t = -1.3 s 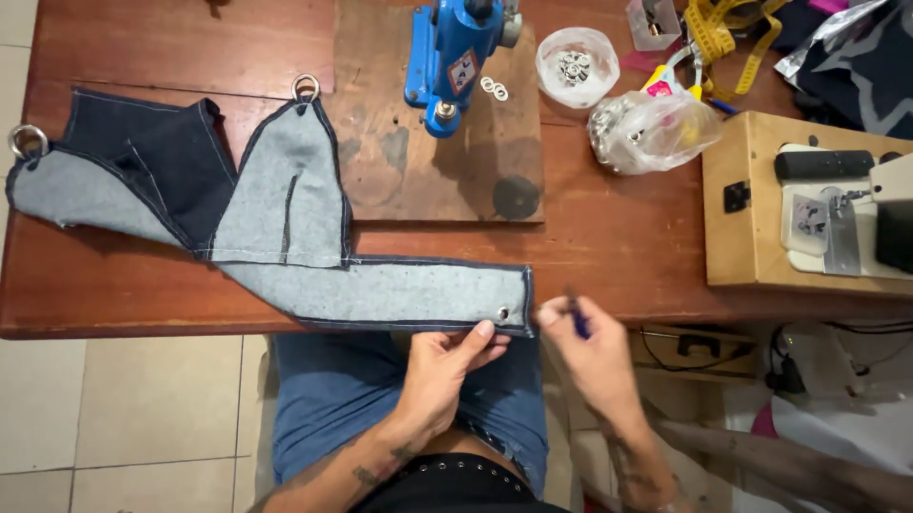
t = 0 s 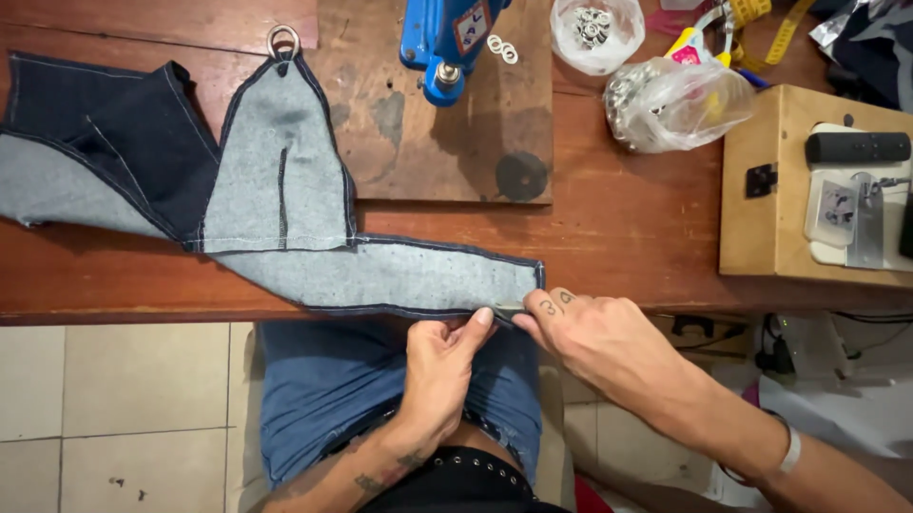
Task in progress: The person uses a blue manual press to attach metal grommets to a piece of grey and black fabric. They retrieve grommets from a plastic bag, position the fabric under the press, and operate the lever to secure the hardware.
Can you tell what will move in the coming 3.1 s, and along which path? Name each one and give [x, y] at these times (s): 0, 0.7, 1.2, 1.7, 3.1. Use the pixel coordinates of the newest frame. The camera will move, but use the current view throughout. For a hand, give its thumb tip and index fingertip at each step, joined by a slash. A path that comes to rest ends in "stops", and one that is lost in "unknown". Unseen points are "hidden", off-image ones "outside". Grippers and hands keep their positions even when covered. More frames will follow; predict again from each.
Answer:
grey and black denim garment: [271, 214] [271, 211] [272, 212] [274, 215] [238, 187]
purple thread snips: [516, 308] [523, 309] [517, 312] [513, 311] [650, 206]
left hand: [491, 310]/[505, 312] [492, 311]/[503, 307] [493, 312]/[504, 315] [493, 311]/[505, 322] [243, 266]/[233, 213]
right hand: [517, 325]/[547, 315] [521, 328]/[554, 321] [517, 327]/[549, 320] [557, 330]/[545, 313] [511, 257]/[541, 238]

